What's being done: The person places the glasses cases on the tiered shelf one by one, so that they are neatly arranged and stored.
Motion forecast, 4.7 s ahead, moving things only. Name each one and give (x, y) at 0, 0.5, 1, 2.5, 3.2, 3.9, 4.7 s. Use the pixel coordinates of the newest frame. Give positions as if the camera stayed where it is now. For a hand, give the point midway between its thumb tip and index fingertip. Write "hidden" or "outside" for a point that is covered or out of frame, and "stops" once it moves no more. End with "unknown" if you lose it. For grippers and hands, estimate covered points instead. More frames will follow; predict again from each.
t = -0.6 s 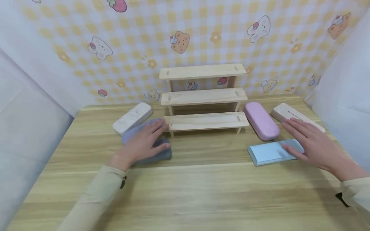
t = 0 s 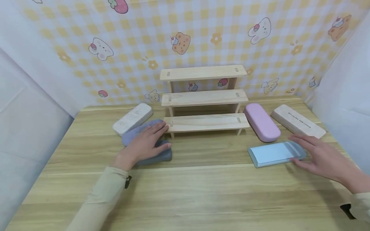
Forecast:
light blue glasses case: (276, 154) (276, 154) (277, 154) (286, 154) (291, 142) (275, 122) (256, 102)
right hand: (289, 151) (292, 153) (290, 153) (298, 154) (304, 142) (293, 122) (272, 103)

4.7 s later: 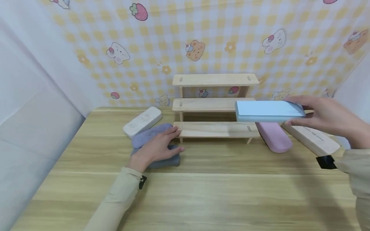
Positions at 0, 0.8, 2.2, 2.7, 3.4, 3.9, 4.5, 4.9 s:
light blue glasses case: (269, 111) (238, 87) (197, 75) (195, 76) stops
right hand: (286, 113) (252, 86) (209, 72) (206, 74) (204, 75) (218, 71) (308, 97) (324, 120)

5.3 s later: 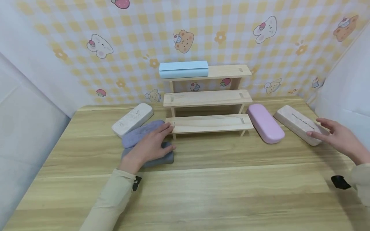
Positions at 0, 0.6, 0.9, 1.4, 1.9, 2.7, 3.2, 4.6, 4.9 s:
beige glasses case with lettering: (301, 125) (301, 125) (302, 124) (302, 122) (303, 107) (279, 76) (254, 67) (237, 68) (235, 68)
right hand: (314, 125) (314, 132) (315, 132) (316, 129) (316, 113) (293, 79) (268, 69) (254, 65) (253, 67)

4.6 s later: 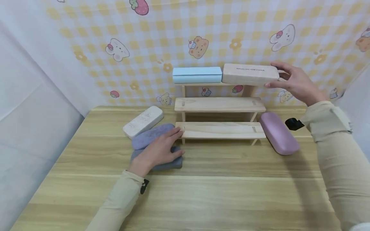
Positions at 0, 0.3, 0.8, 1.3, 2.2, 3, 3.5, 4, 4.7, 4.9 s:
right hand: (269, 72) (268, 74) (267, 74) (262, 74) (261, 74) (282, 114) (288, 134) (284, 140) stops

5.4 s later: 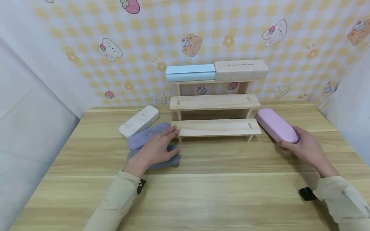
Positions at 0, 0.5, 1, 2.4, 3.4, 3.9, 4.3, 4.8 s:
pink glasses case: (277, 127) (287, 123) (298, 116) (232, 106) (199, 100) (195, 100) stops
right hand: (285, 134) (295, 130) (309, 123) (243, 109) (210, 99) (206, 99) (206, 96) (204, 96)

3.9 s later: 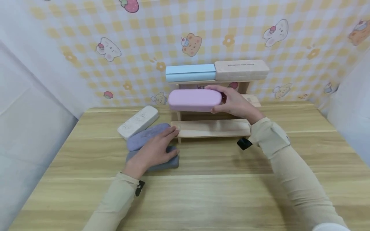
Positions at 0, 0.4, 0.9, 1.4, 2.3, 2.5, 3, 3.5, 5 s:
right hand: (206, 99) (206, 96) (204, 96) (203, 96) (204, 95) (208, 95) (232, 99) (261, 106) (246, 125)

